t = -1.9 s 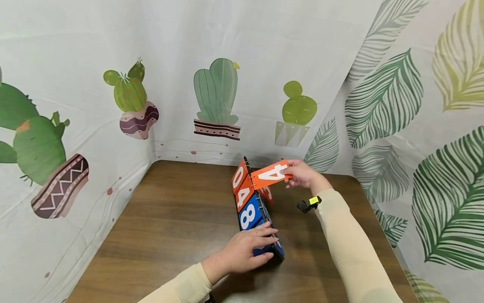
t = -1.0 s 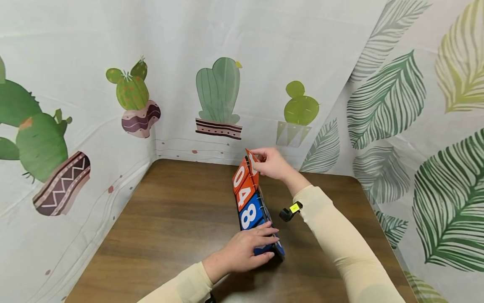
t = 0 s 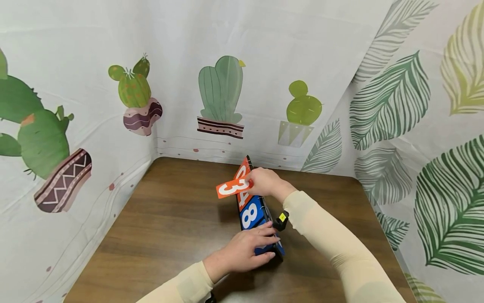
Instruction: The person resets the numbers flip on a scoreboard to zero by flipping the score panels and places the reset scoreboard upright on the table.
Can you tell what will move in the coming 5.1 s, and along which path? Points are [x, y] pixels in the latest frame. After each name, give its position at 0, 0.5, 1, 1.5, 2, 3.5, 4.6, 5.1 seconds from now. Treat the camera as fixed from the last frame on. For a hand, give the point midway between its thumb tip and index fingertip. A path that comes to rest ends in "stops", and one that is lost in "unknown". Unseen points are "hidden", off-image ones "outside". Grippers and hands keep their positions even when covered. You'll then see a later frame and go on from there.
right hand: [242, 188] [244, 188] [243, 190] [252, 181] [255, 183] [259, 189] [268, 185] [276, 181]

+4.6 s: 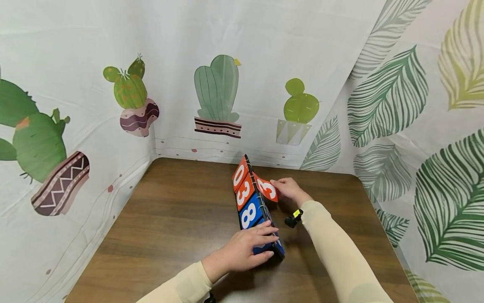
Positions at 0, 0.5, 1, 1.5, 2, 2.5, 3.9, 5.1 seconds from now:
right hand: [267, 184] [274, 180] [276, 164] [258, 155] [243, 170] [237, 182] [251, 173] [254, 192]

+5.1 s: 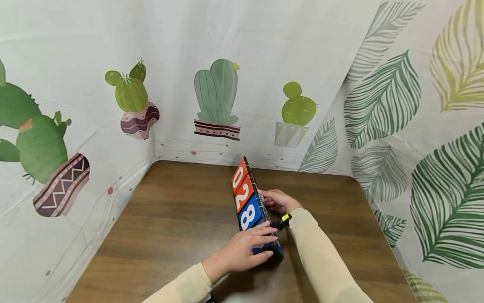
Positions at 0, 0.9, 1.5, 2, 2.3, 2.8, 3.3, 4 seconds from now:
right hand: [253, 193] [259, 195] [261, 194] [263, 193] [261, 192] [262, 193] [272, 184] [265, 159]

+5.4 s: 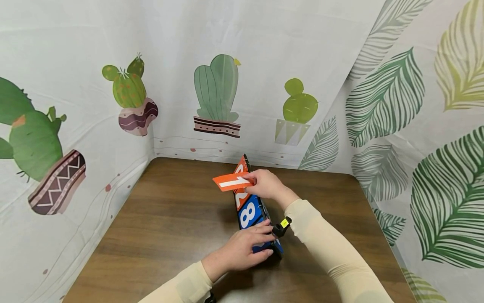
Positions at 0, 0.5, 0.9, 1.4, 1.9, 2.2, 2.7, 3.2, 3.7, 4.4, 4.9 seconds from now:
right hand: [238, 182] [240, 187] [240, 188] [241, 187] [241, 186] [241, 186] [242, 186] [254, 172] [254, 183] [253, 189] [256, 191]

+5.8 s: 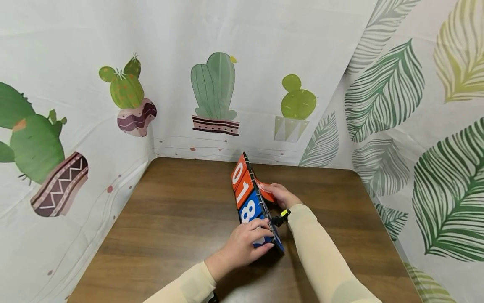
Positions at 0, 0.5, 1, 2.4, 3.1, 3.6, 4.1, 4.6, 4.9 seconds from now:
right hand: [256, 188] [257, 188] [264, 185] [247, 146] [217, 166] [215, 173] [223, 176] [232, 168] [249, 171]

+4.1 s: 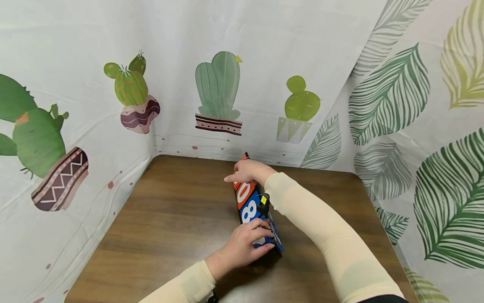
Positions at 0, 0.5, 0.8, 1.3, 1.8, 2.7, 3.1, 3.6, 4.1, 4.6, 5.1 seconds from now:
left hand: [268, 240] [269, 240] [265, 237] [229, 166] [237, 153] [244, 167] [246, 168] stops
right hand: [225, 175] [234, 168] [251, 171] [266, 195] [263, 204] [264, 206] [270, 207] [275, 206] [276, 203] [282, 198] [285, 183]

